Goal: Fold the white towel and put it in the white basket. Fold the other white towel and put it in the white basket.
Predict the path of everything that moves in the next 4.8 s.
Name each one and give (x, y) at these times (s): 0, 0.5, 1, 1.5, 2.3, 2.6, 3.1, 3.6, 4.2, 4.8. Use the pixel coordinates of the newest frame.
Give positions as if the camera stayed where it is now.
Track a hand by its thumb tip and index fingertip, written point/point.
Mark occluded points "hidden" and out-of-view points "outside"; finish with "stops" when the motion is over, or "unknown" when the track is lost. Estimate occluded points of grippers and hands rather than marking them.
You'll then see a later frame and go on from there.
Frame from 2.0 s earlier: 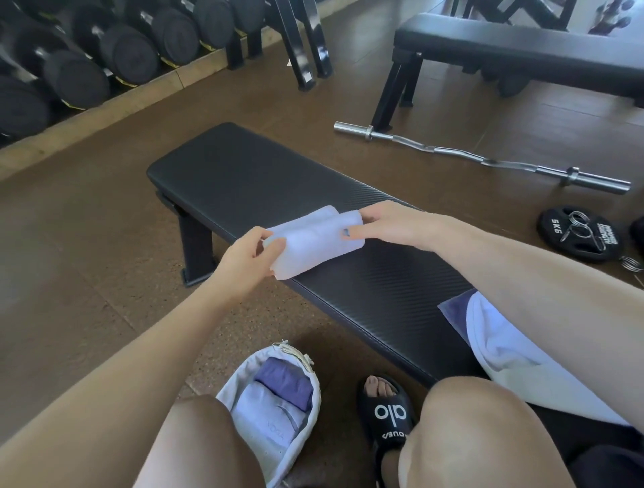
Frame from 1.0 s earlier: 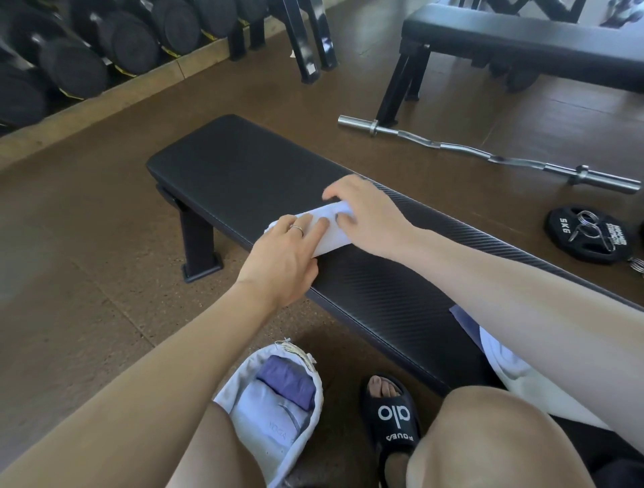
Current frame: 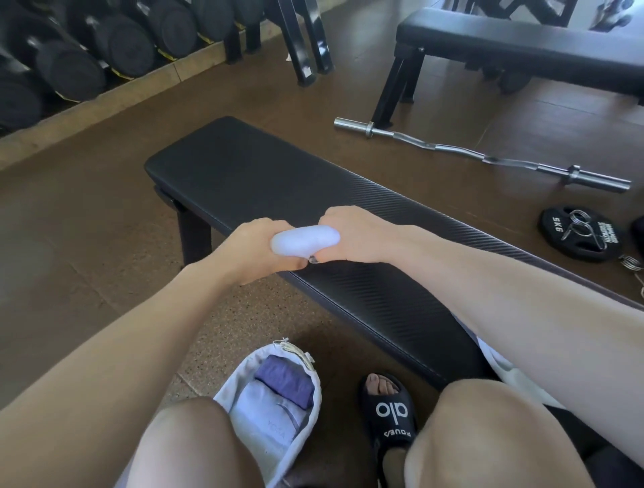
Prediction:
white towel: (305, 240) (291, 272) (237, 366) (244, 438) (248, 455) (247, 452) (248, 438) stops
white towel: (513, 375) (513, 375) (513, 375) (513, 375) (513, 375) (513, 375) (513, 375) (513, 375) (604, 387) (570, 326)
left hand: (305, 261)/(300, 243) (286, 271)/(277, 261) (229, 359)/(230, 355) (249, 412)/(226, 411) (239, 437)/(240, 421) (244, 429)/(247, 414) (263, 387)/(263, 387) (422, 311)/(425, 288) (497, 302)/(476, 305) (444, 203)/(437, 225)
right hand: (313, 256)/(346, 244) (305, 292)/(332, 282) (224, 406)/(251, 375) (233, 450)/(252, 420) (243, 448)/(252, 437) (245, 460)/(264, 441) (275, 379)/(274, 370) (472, 261)/(458, 262) (525, 270)/(513, 270) (549, 246)/(547, 244)

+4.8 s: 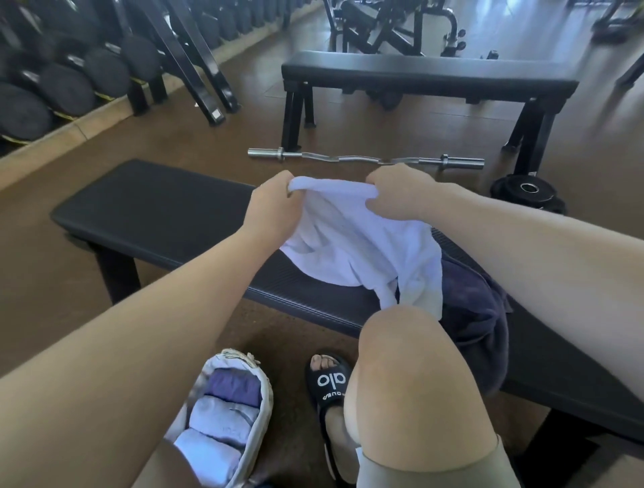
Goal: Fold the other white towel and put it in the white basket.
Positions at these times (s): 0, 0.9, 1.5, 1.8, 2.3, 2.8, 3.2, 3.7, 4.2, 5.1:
white towel: (362, 236) (306, 168) (222, 198) (207, 188) (183, 194) (191, 217) (201, 218) (212, 225) (216, 227) (226, 235)
dark purple towel: (473, 312) (473, 312) (473, 312) (473, 312) (473, 312) (473, 312) (388, 234) (443, 245) stops
left hand: (293, 184)/(289, 199) (243, 134)/(246, 146) (97, 150)/(86, 154) (80, 167)/(80, 157) (82, 200)/(84, 175) (208, 235)/(206, 217) (253, 249)/(246, 225) (304, 258)/(311, 252) (274, 260)/(275, 253) (140, 255)/(139, 265)
right hand: (377, 201)/(377, 201) (385, 91)/(392, 90) (237, 178)/(256, 177) (262, 139)/(268, 152) (232, 226)/(230, 223) (227, 238)/(245, 244) (318, 240)/(325, 232) (375, 234)/(375, 222) (284, 236)/(275, 237) (222, 239)/(223, 224)

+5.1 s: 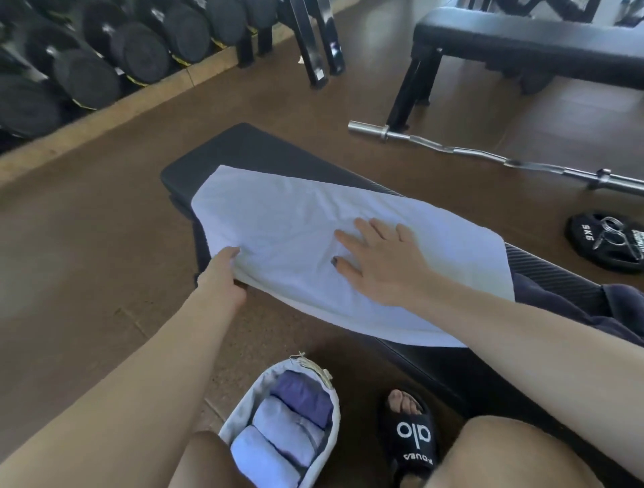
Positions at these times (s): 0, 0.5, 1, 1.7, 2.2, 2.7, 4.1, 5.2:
white towel: (342, 247) (343, 259) (335, 240) (342, 230) (359, 258) (371, 263) (342, 261) (391, 267)
left hand: (243, 246)/(236, 252) (218, 219)/(217, 226) (213, 205)/(171, 215) (395, 308)/(377, 282) (403, 372)/(408, 364) (412, 392)/(410, 385) (198, 189)/(191, 203) (329, 217)/(325, 213)
right hand: (340, 254)/(340, 231) (274, 211)/(267, 195) (287, 186)/(290, 168) (415, 281)/(426, 281) (431, 329)/(447, 355) (419, 290)/(431, 304) (264, 174)/(261, 164) (344, 148)/(344, 148)

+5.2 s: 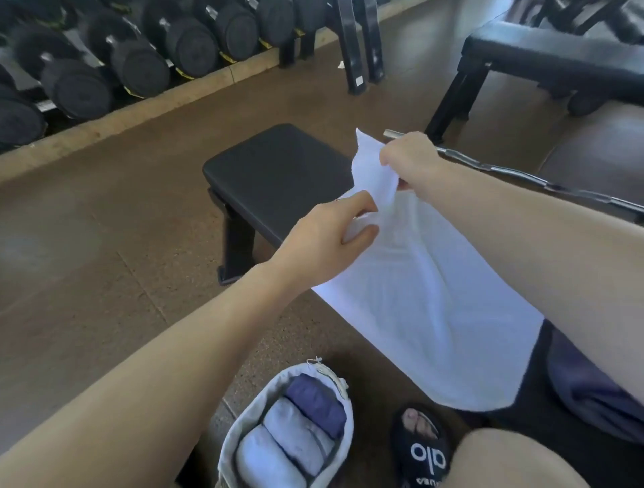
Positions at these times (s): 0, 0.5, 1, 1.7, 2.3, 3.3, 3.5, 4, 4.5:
white towel: (428, 282) (446, 287) (433, 285) (426, 300) (404, 288) (420, 285) stops
left hand: (373, 225)/(370, 221) (518, 377)/(503, 365) (440, 317)/(420, 319) (329, 281)/(324, 281) (313, 261)/(294, 259) (419, 357)/(405, 380) (424, 371)/(413, 382) (388, 365)/(398, 357) (394, 371)/(400, 361)
right hand: (389, 157)/(388, 156) (556, 250)/(553, 259) (543, 273)/(566, 250) (413, 188)/(424, 169) (431, 195)/(437, 194) (548, 263)/(548, 274) (544, 272)/(555, 280) (534, 274)/(532, 274) (523, 287)/(521, 291)

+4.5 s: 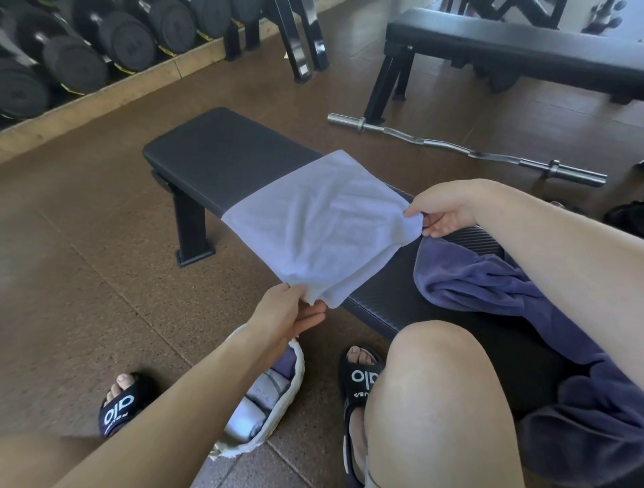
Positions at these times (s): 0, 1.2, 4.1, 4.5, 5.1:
white towel: (325, 223) (325, 227) (246, 96) (302, 186) (342, 235)
left hand: (305, 289)/(313, 284) (311, 308)/(313, 308) (98, 32)/(102, 26) (250, 234)/(258, 231) (305, 283)/(301, 281)
right hand: (406, 217)/(407, 222) (421, 219)/(429, 221) (347, 6)/(355, 4) (413, 164)/(414, 155) (434, 199)/(437, 181)

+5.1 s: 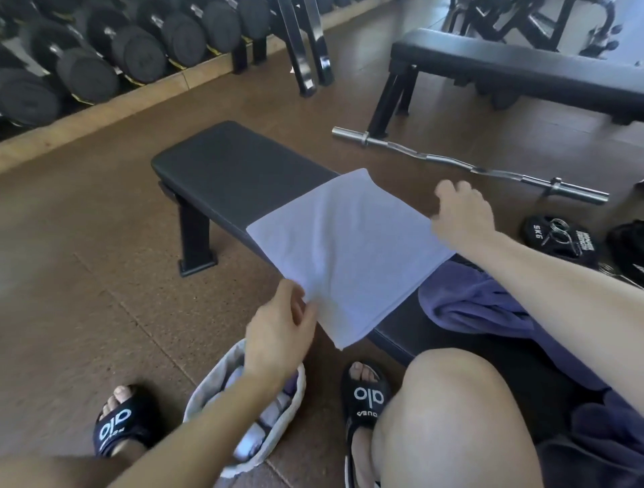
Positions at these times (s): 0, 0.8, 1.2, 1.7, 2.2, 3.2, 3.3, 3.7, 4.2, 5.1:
white towel: (349, 252) (348, 254) (345, 253) (347, 251) (321, 273) (314, 259) (316, 259) (317, 264) (329, 256) (321, 258)
left hand: (311, 301)/(307, 298) (311, 251)/(294, 225) (295, 242)/(262, 227) (290, 258)/(265, 252) (276, 237)/(278, 244) (275, 225)/(255, 243) (292, 244)/(269, 256) (296, 273)/(286, 272) (319, 267)/(315, 265) (314, 296)/(318, 301)
right hand: (441, 217)/(444, 198) (350, 226)/(343, 208) (382, 209)/(400, 193) (382, 191)/(376, 158) (312, 251)/(303, 208) (340, 246)/(350, 224) (345, 251)/(357, 238) (354, 271)/(375, 275) (372, 251)/(389, 253) (370, 255)/(390, 251)

